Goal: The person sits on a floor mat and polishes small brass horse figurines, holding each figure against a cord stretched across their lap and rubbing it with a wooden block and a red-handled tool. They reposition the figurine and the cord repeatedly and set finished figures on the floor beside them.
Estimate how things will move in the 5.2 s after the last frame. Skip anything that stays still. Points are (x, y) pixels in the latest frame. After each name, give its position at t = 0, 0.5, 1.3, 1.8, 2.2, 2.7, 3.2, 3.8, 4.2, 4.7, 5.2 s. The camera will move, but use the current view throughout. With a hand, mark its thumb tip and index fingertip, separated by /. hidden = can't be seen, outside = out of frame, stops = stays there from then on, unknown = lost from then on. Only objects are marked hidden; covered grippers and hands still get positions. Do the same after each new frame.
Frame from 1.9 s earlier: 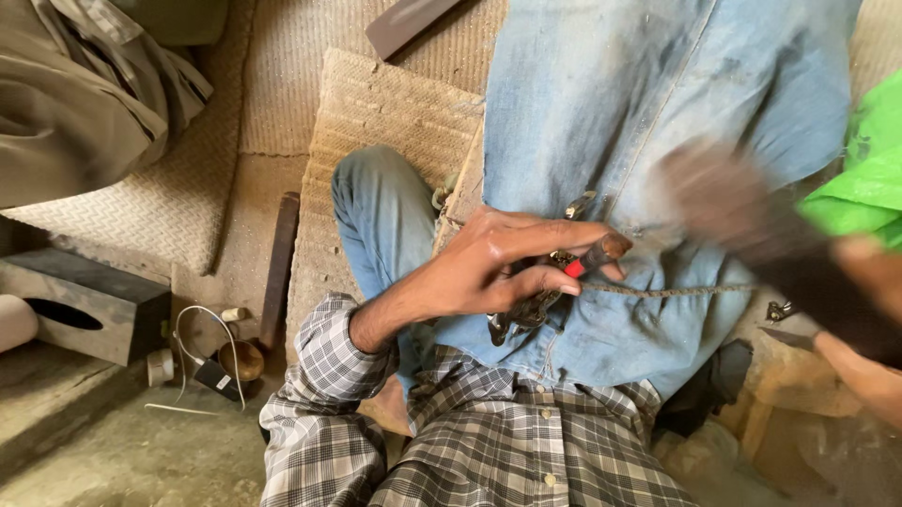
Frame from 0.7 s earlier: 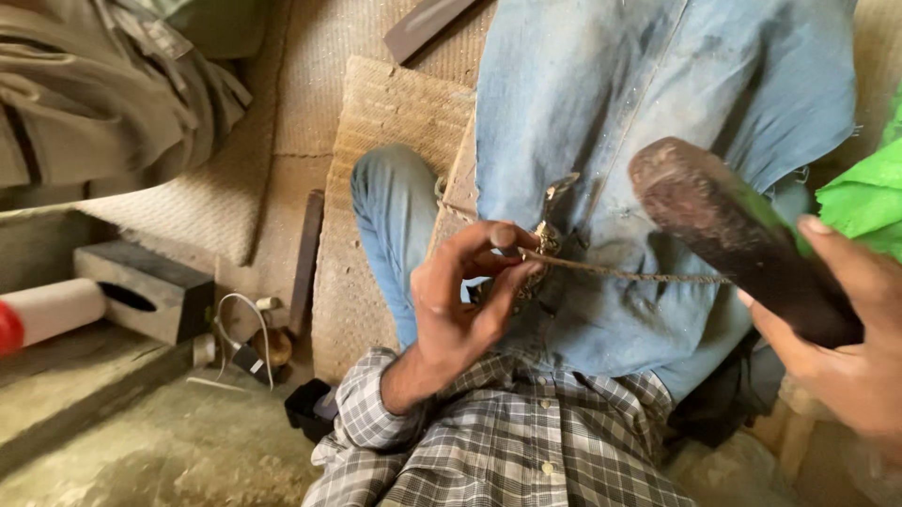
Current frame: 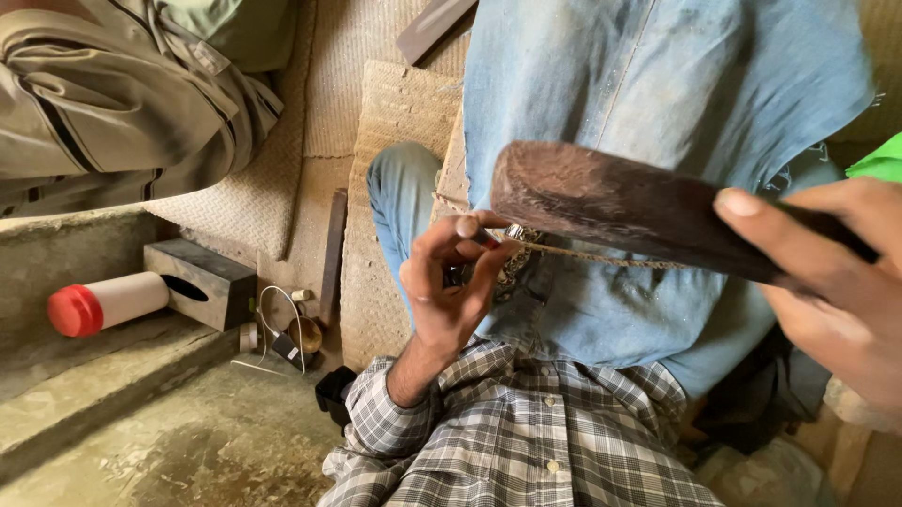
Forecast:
dark wooden mallet block: (655, 214) (683, 196) (705, 193) (734, 208) (698, 224) (738, 219) (684, 231) (674, 254) (752, 242) (849, 322) (843, 319)
metal chisel with red band: (476, 234) (488, 238) (501, 243) (507, 247) (515, 245) (525, 248) (531, 237) (541, 252) (550, 248) (554, 259) (556, 261)
brass horse figurine: (513, 256) (510, 266) (517, 262) (524, 231) (523, 265) (524, 233) (516, 250) (515, 256) stops
left hand: (504, 243)/(469, 218) (508, 250)/(481, 228) (512, 250)/(502, 229) (517, 257)/(508, 231) (520, 258)/(516, 228) (525, 264)/(530, 225) (530, 258)/(542, 212) (536, 275)/(554, 227) (536, 271)/(560, 225) (536, 286)/(566, 234) (535, 286)/(574, 244)
right hand: (774, 263)/(734, 204) (773, 276)/(715, 219) (764, 260)/(714, 222) (773, 291)/(728, 238) (775, 291)/(750, 237) (783, 297)/(760, 257) (777, 299)/(764, 286) (755, 318)/(742, 265) (742, 317)/(758, 287) (744, 334)/(757, 315) (740, 334)/(766, 327)

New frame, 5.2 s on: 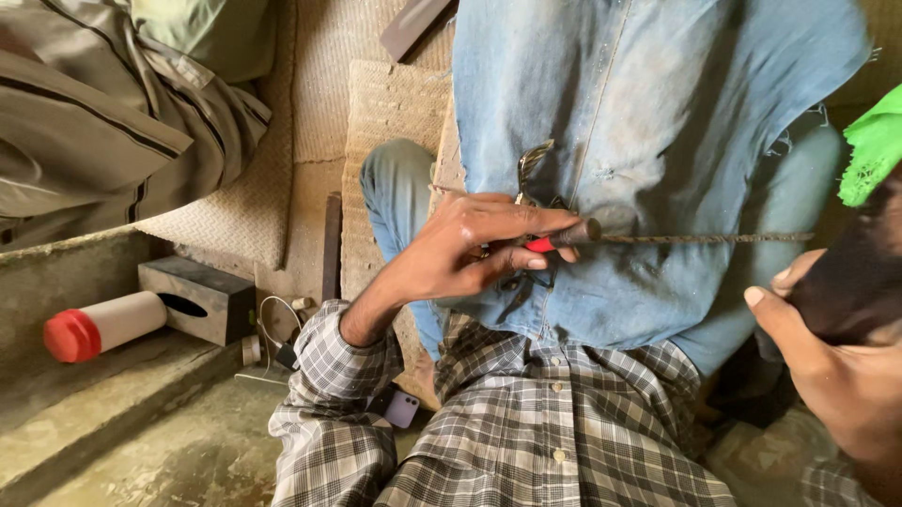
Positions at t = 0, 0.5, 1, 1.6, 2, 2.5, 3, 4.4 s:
dark wooden mallet block: (853, 275) (845, 298) (846, 313) (791, 270) (858, 285) (803, 291) hidden hidden
metal chisel with red band: (560, 238) (559, 246) (556, 253) (423, 161) (436, 192) (457, 217) (444, 228) (524, 97)
brass horse figurine: (517, 242) (517, 244) (517, 243) (515, 233) (515, 233) (515, 233) (507, 234) (555, 178)
knotted cord: (620, 239) (620, 239) (620, 239) (620, 239) (620, 239) (620, 239) (557, 226) (571, 303)
left hand: (539, 266)/(576, 218) (536, 270)/(577, 231) (538, 273)/(581, 233) (435, 183)/(441, 130) (450, 205)/(454, 173) (468, 228)/(458, 221) (457, 238)/(459, 217) (533, 113)/(520, 99)
right hand: (750, 300)/(776, 290) (750, 305)/(776, 301) (761, 316)/(784, 318) (762, 310)/(850, 277) (782, 316)/(867, 305) (771, 295)/(819, 276) (567, 238)/(575, 233) (521, 300)/(514, 292)

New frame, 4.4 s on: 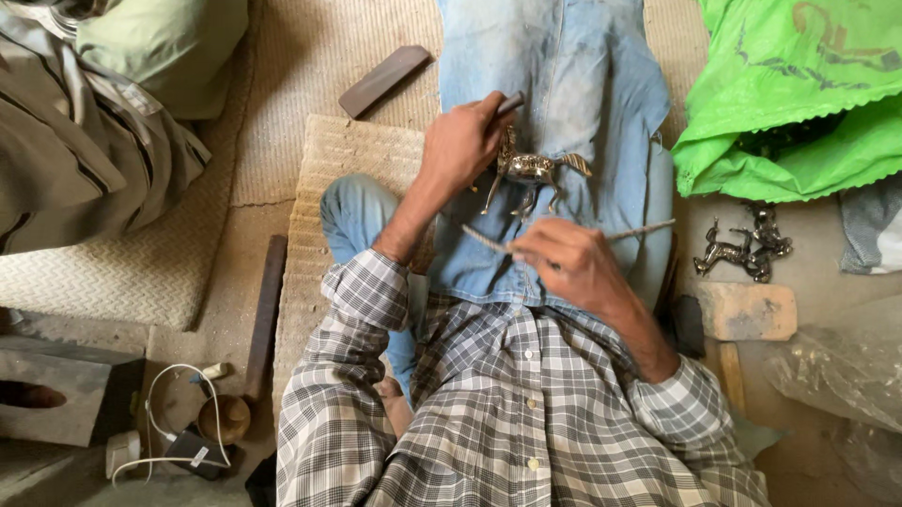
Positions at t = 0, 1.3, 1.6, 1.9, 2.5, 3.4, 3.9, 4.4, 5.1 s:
dark wooden mallet block: hidden (672, 255) (672, 255) (672, 255) (672, 255) (678, 293) (776, 282) (799, 255) (702, 202)
metal chisel with red band: (503, 107) (491, 186) (486, 186) (509, 185) (557, 154) (623, 139) (635, 151) (633, 152) (623, 153)
brass horse figurine: (526, 168) (547, 166) (547, 166) (547, 166) (547, 166) (566, 170) stops
knotted cord: (564, 242) (549, 209) (542, 207) (551, 209) (568, 216) stops
left hand: (512, 116)/(498, 111) (500, 200)/(494, 186) (500, 201)/(498, 182) (517, 198)/(507, 187) (544, 158)/(557, 136) (617, 168)/(640, 121) (617, 173)/(656, 129) (615, 171)/(654, 131) (605, 167)/(647, 130)
right hand: (522, 251)/(518, 243) (549, 211)/(560, 190) (552, 212)/(561, 194) (569, 214)/(577, 198) (666, 242)/(678, 233) (680, 303)/(691, 288) (732, 284)/(780, 254) (751, 252)/(769, 249) (734, 240)/(773, 177)

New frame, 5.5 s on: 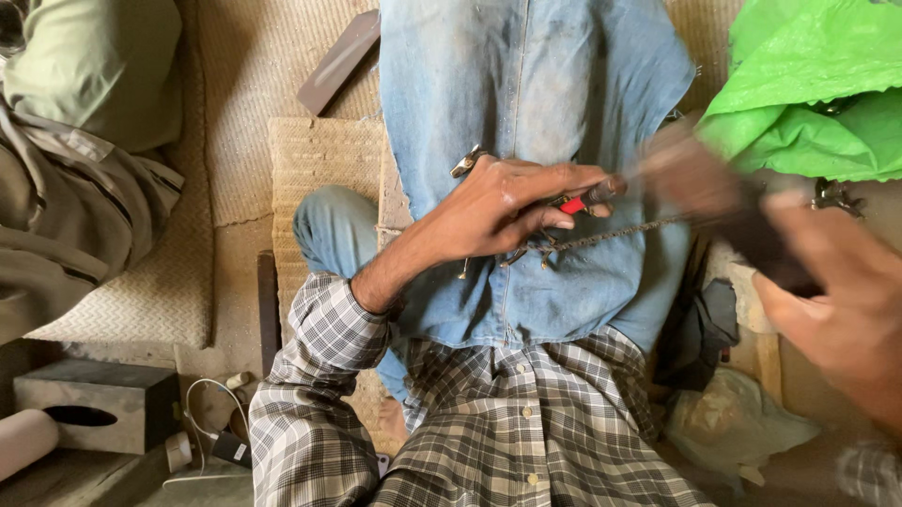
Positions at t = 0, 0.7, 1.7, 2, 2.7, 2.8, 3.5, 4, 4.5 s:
dark wooden mallet block: (733, 211) (724, 188) (729, 197) (692, 212) (681, 189) (677, 196) (658, 204) (708, 176) (699, 183)
metal chisel with red band: (586, 199) (564, 186) (547, 207) (548, 204) (551, 199) (549, 200) (538, 200) (537, 195) (530, 198)
left hand: (570, 220)/(610, 173) (553, 215)/(582, 160) (533, 227)/(552, 187) (527, 219)/(552, 182) (534, 218)/(557, 176) (533, 219)/(554, 179) (529, 218)/(544, 172) (524, 217)/(543, 170) (518, 217)/(536, 173)
right hand: (759, 276)/(782, 209) (774, 260)/(791, 176) (769, 269)/(757, 188) (745, 263)/(751, 178) (724, 257)/(717, 171) (721, 259)/(735, 167) (731, 260)/(731, 165) (735, 262)/(729, 162) (741, 247)/(748, 140)

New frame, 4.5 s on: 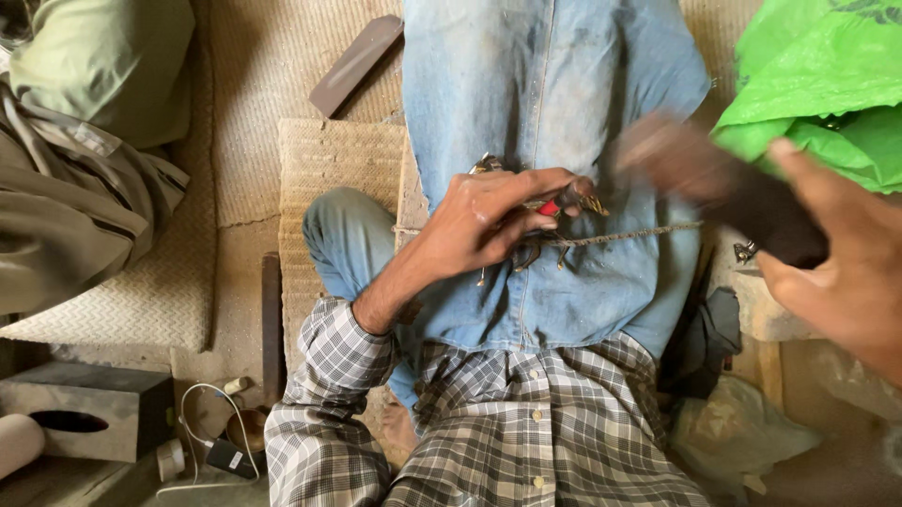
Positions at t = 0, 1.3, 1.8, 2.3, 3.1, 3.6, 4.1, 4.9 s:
dark wooden mallet block: (723, 190) (681, 193) (698, 177) (670, 198) (703, 178) (681, 165) (647, 180) (701, 298)
metal chisel with red band: (562, 200) (541, 198) (543, 201) (549, 199) (542, 196) (535, 198) (485, 198) (439, 244)
left hand: (547, 219)/(570, 175) (534, 222)/(551, 174) (528, 221)/(552, 177) (534, 221)/(555, 177) (515, 218)/(551, 174) (506, 220)/(537, 174) (477, 210)/(474, 166) (433, 256)/(435, 227)
right hand: (766, 252)/(777, 148) (755, 241)/(744, 142) (742, 248)/(719, 151) (713, 254)/(717, 154) (705, 232)/(752, 141) (688, 235)/(701, 148) (700, 238)/(703, 156) (691, 268)/(727, 239)

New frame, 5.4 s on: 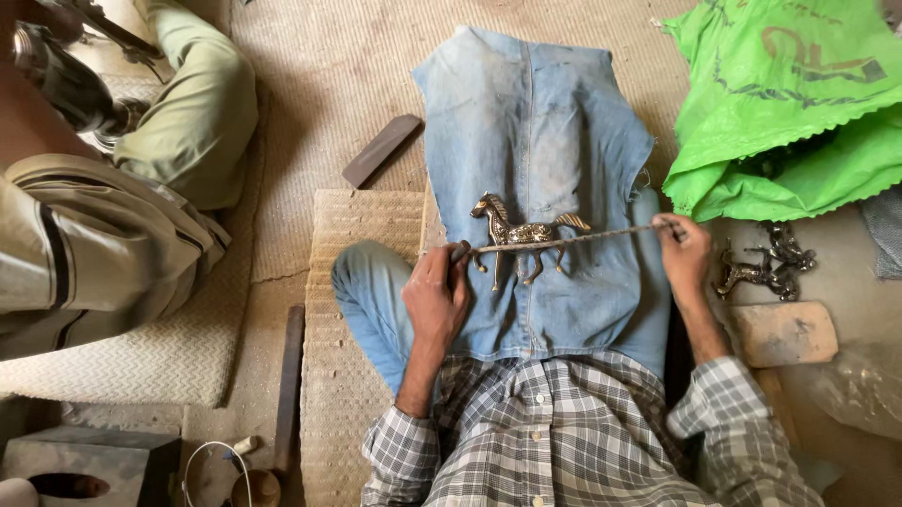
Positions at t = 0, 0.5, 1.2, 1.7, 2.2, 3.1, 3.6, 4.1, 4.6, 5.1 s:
metal chisel with red band: (459, 253) (459, 260) (484, 265) (477, 280) (468, 270) hidden hidden (520, 371) (554, 342) (545, 311)
brass horse figurine: (523, 234) (523, 234) (523, 238) (527, 257) (526, 275) (528, 273) (512, 283) (513, 280) (525, 268) (531, 253)
knotted cord: (561, 241) (548, 237) (492, 215) stops
left hand: (461, 260)/(456, 250) (463, 265)/(455, 259) (500, 273)/(489, 258) (476, 288)/(484, 264) (478, 287)/(480, 278) (521, 364)/(525, 319) (531, 380)/(527, 355) (520, 327)/(510, 304) (542, 326)/(538, 282) (543, 325)/(544, 260)
right hand: (651, 208)/(651, 199) (600, 141)/(587, 124) (623, 247)/(616, 225) (595, 256)/(592, 233) (592, 282)/(586, 270) (535, 224)/(526, 219) (517, 225)/(513, 225) (514, 232)/(494, 237) (533, 220)/(524, 212) (559, 251)/(550, 216)

